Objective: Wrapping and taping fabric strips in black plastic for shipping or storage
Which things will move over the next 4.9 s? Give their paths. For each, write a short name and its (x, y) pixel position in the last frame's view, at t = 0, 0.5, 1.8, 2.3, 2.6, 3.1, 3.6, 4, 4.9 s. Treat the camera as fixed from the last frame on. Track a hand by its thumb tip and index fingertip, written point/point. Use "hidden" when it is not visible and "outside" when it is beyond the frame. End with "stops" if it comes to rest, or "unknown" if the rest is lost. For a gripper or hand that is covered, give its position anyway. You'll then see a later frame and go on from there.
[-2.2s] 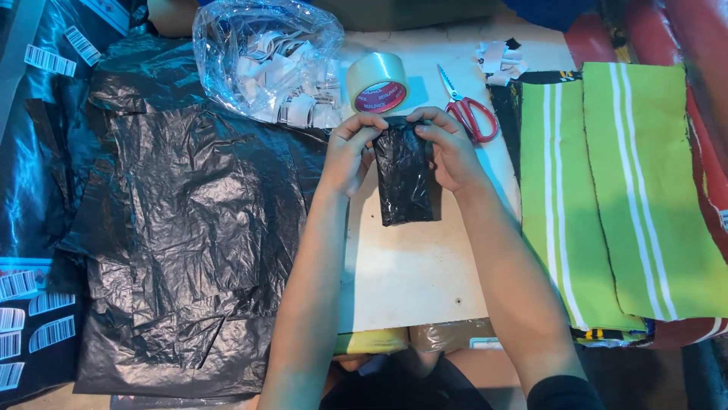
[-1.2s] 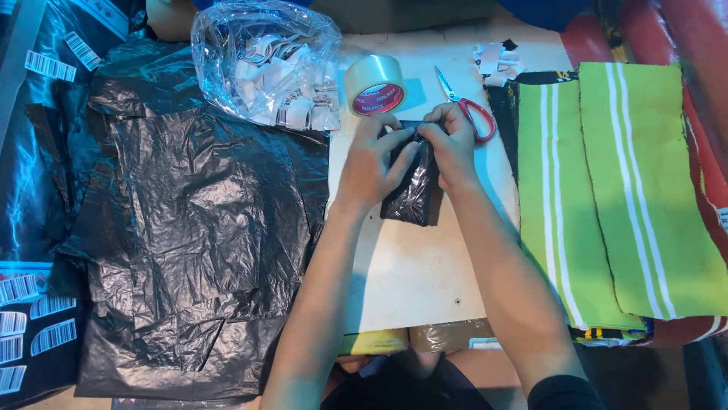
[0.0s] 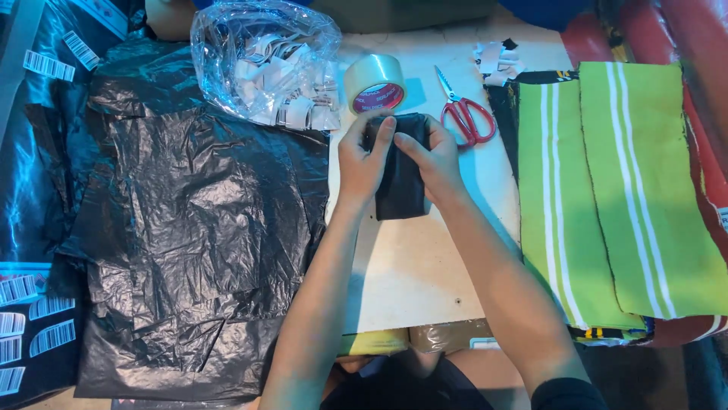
black plastic-wrapped package: (400, 169) (398, 172) (403, 178) (408, 188) (402, 194) (398, 191) (405, 192) stops
roll of clear packing tape: (374, 84) (374, 84) (374, 84) (374, 84) (374, 84) (374, 84) (374, 84) (374, 84) (403, 100)
left hand: (389, 114)/(391, 109) (383, 116)/(384, 146) (381, 122)/(364, 122) (392, 145)/(393, 138) (391, 145)/(392, 138) (353, 123)/(361, 118) (356, 116)/(363, 110) (326, 99)/(331, 75) (403, 134)/(378, 116)
right hand: (398, 131)/(401, 123) (401, 124)/(398, 130) (406, 128)/(404, 116) (397, 140)/(409, 125) (393, 152)/(390, 125) (372, 175)/(370, 144) (384, 162)/(385, 120) (445, 118)/(458, 80) (420, 135)/(411, 122)

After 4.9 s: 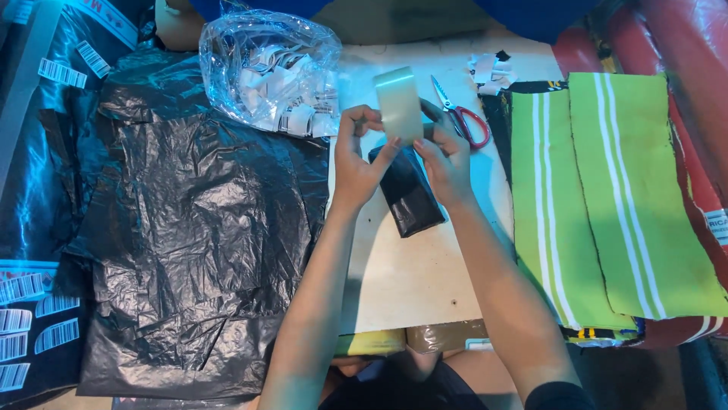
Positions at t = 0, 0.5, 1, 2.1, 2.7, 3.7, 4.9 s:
roll of clear packing tape: (399, 106) (395, 118) (398, 118) (397, 122) (401, 124) (395, 122) (414, 121)
left hand: (399, 137)/(376, 120) (410, 158)/(363, 82) (402, 159)/(365, 84) (417, 156)/(376, 89) (420, 164)/(376, 92) (420, 152)/(367, 98) (385, 135)/(384, 125)
right hand: (416, 139)/(407, 127) (405, 150)/(396, 138) (416, 148)/(407, 129) (415, 154)/(409, 117) (420, 151)/(408, 146) (419, 137)/(413, 106) (395, 137)/(439, 95)

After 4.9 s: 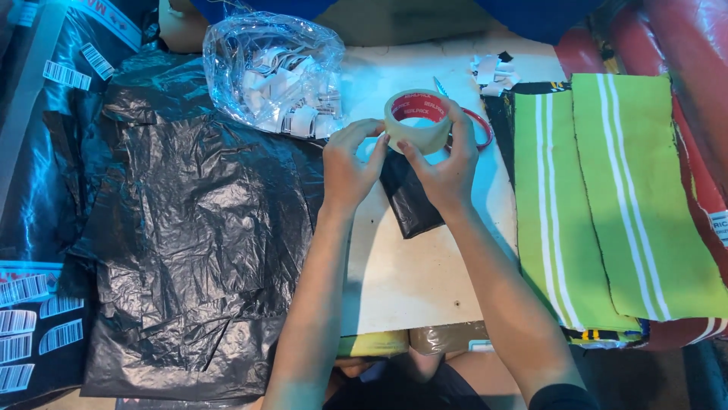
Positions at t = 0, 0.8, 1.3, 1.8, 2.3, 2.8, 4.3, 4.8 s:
left hand: (389, 136)/(388, 125) (387, 144)/(387, 106) (384, 141)/(387, 106) (385, 140)/(386, 105) (384, 136)/(381, 122) (384, 135)/(380, 125) (374, 133)/(377, 133) (379, 132)/(381, 122)
right hand: (398, 138)/(442, 96) (398, 146)/(437, 98) (396, 145)/(436, 98) (397, 143)/(438, 96) (393, 140)/(449, 95) (391, 145)/(445, 98) (409, 136)/(444, 98) (419, 132)/(443, 99)

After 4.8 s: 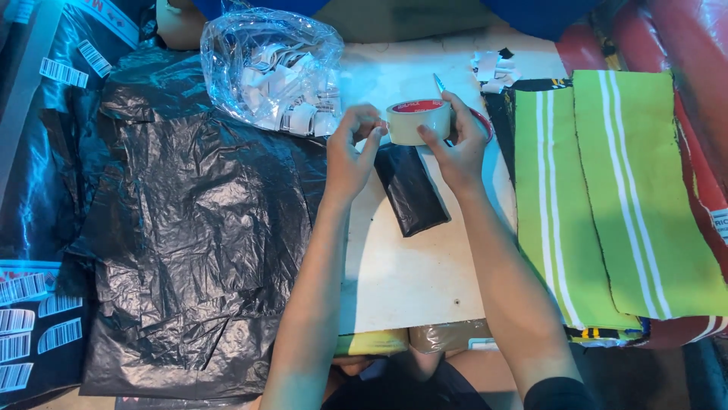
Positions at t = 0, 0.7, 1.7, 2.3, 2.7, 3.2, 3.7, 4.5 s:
roll of clear packing tape: (419, 122) (418, 123) (448, 124) (445, 127) (408, 91) (377, 87) (371, 90) (381, 84)
red-handled scissors: (464, 114) (464, 114) (464, 114) (464, 114) (464, 114) (450, 116) (441, 127) (415, 139)
left hand: (379, 127)/(381, 117) (387, 128)/(368, 104) (384, 138)/(385, 141) (378, 138)/(381, 138) (348, 119)/(353, 117) (335, 112)/(338, 113) (330, 106)/(331, 106) (334, 107)/(335, 107)
right hand: (419, 127)/(443, 94) (419, 130)/(444, 92) (491, 111)/(462, 95) (451, 117)/(399, 119) (479, 94)/(427, 103) (450, 128)/(461, 115) (452, 134)/(431, 137) (446, 133)/(411, 150)

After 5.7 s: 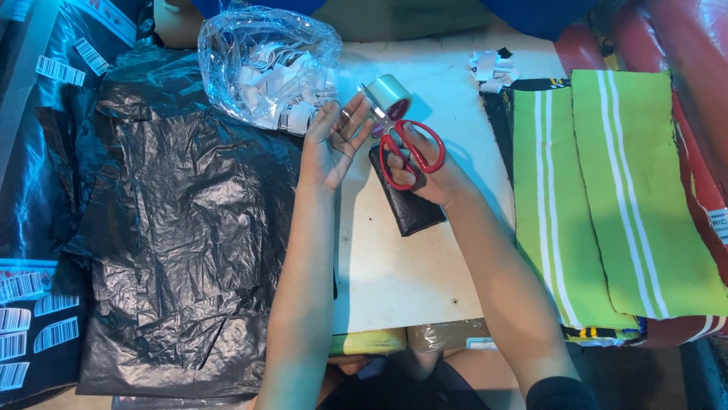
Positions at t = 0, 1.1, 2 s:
red-handled scissors: (398, 134) (411, 135) (408, 112)
strip of clear tape: (347, 116) (347, 119) (392, 123)
left hand: (337, 105)/(338, 108) (329, 104)/(332, 111) (383, 126)/(378, 128)
right hand: (409, 122)/(385, 144) (410, 144)/(416, 125) (413, 128)/(414, 120)

